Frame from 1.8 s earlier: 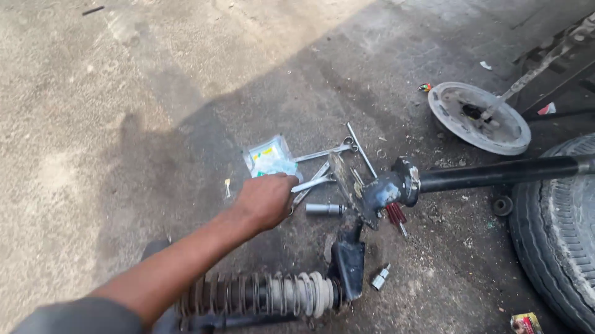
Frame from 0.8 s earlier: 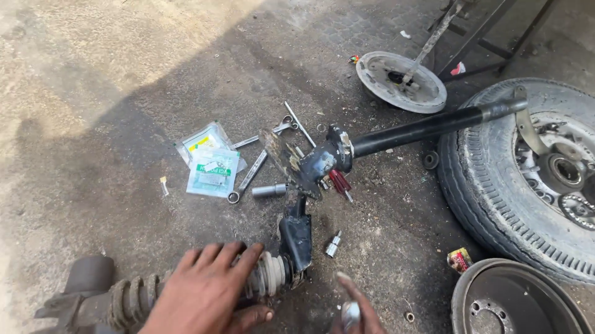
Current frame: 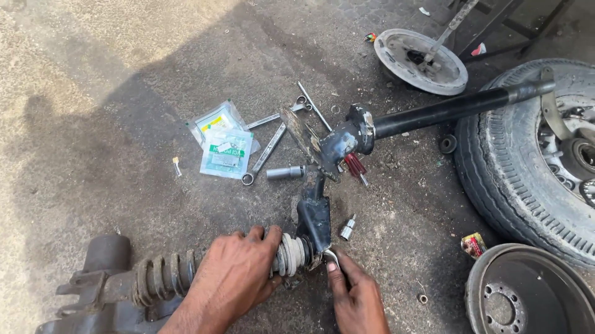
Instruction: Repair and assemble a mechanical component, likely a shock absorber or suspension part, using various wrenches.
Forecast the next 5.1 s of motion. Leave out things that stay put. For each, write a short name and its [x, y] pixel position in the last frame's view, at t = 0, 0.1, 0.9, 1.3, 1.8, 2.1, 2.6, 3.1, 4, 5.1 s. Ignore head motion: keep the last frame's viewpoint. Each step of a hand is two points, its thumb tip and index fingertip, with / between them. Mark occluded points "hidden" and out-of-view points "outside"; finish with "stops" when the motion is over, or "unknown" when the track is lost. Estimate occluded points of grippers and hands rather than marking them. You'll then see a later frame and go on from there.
long silver offset ring spanner: [338, 270] [338, 264] [341, 266] [360, 254] [339, 265] [356, 280] [336, 265] [339, 265] [352, 276] [338, 259]
left hand: [273, 285]/[268, 233] [272, 283]/[267, 233] [273, 281]/[269, 240] [265, 264]/[269, 240] [272, 285]/[265, 245] [271, 284]/[265, 241] [266, 282]/[265, 239] [270, 283]/[266, 241] [290, 285]/[270, 242] [289, 284]/[270, 241]
right hand: [331, 269]/[333, 250] [330, 271]/[330, 251] [334, 281]/[330, 265] [348, 263]/[339, 260] [327, 273]/[325, 251] [343, 266]/[335, 260] [328, 275]/[325, 254] [331, 279]/[331, 256] [333, 268]/[330, 250] [326, 279]/[326, 253]

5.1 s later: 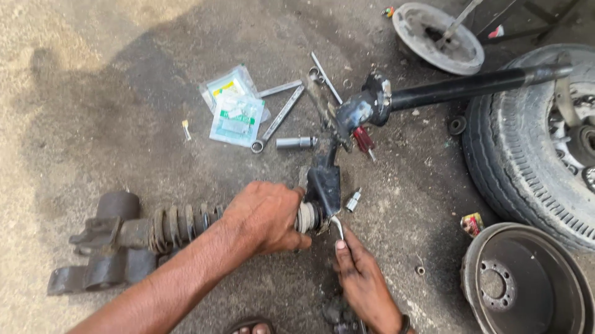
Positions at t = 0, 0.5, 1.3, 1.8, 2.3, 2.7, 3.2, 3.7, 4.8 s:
long silver offset ring spanner: [342, 238] [371, 248] [354, 252] [363, 259] [345, 259] [357, 250] [355, 252] [345, 259] [362, 256]
right hand: [337, 250]/[337, 227] [368, 254]/[359, 242] [349, 260]/[350, 241] [352, 246]/[341, 239] [339, 264]/[340, 234] [354, 256]/[354, 242] [349, 262]/[346, 240] [338, 261]/[341, 232] [354, 263]/[351, 237]

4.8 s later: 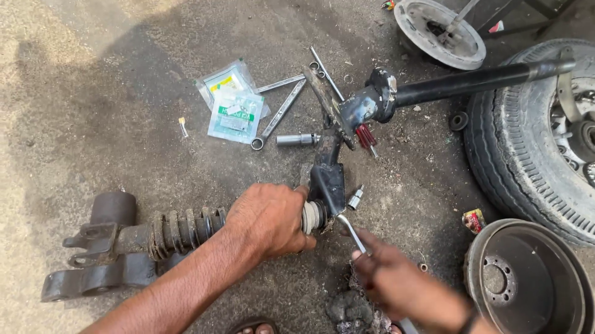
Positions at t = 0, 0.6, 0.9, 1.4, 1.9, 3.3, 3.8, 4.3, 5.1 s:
long silver offset ring spanner: [363, 250] [353, 259] [364, 258] [356, 258] [346, 259] [352, 249] [364, 258] [346, 263] [396, 278]
right hand: [357, 258]/[352, 231] [338, 259]/[341, 232] [349, 261]/[339, 252] [344, 254]/[335, 252] [333, 257]/[327, 259] [343, 261]/[344, 261] [356, 264]/[348, 259] [337, 263]/[333, 255] [408, 316]/[398, 276]

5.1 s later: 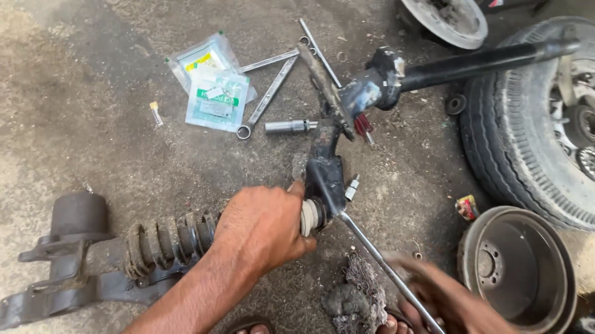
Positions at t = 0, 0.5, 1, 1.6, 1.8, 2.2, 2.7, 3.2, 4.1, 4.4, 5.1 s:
long silver offset ring spanner: [391, 275] [409, 227] [403, 178] [384, 255] [370, 266] [389, 235] [419, 158] [398, 241] [387, 232] [371, 149] [386, 247]
right hand: [403, 313]/[393, 272] [501, 192]/[457, 203] [490, 79]/[442, 138] [471, 299]/[442, 311] [408, 294]/[413, 316] [463, 225]/[445, 266] [503, 80]/[478, 139] [515, 260]/[465, 288] [493, 242]/[452, 269] [416, 55]/[407, 100] [492, 262]/[449, 289]

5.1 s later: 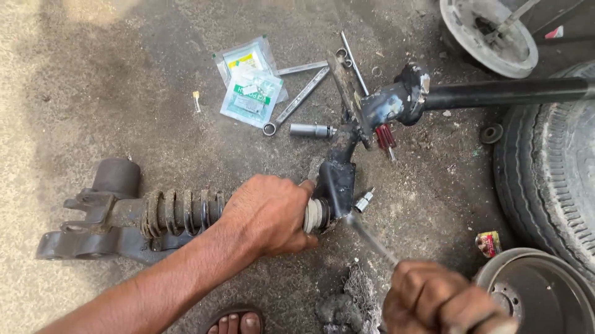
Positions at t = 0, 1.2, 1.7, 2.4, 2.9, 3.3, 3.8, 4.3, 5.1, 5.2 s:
long silver offset ring spanner: [391, 260] [399, 244] [405, 248] [403, 259] [399, 182] [428, 184] [392, 256] [390, 149] [394, 242] [392, 236]
right hand: [506, 298]/[453, 317] [526, 273]/[464, 299] [505, 301]/[456, 312] [460, 296]/[440, 319] [482, 110]/[452, 158] [510, 109]/[469, 160] [476, 312]/[442, 318] [422, 51]/[409, 89] [515, 271]/[461, 289] [516, 246]/[462, 273]

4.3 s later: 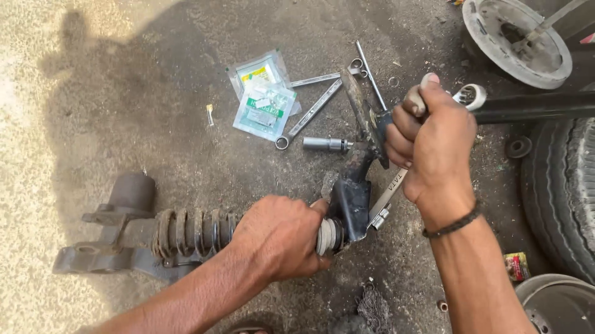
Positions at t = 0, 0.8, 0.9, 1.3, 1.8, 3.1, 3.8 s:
long silver offset ring spanner: [403, 173] [406, 271] [403, 267] [400, 164] [402, 269] [388, 283] [425, 205]
right hand: [440, 74]/[426, 114] [539, 316]/[478, 329] [541, 292]/[479, 314] [432, 74]/[422, 111] [532, 310]/[465, 327] outside [499, 119]/[464, 158]

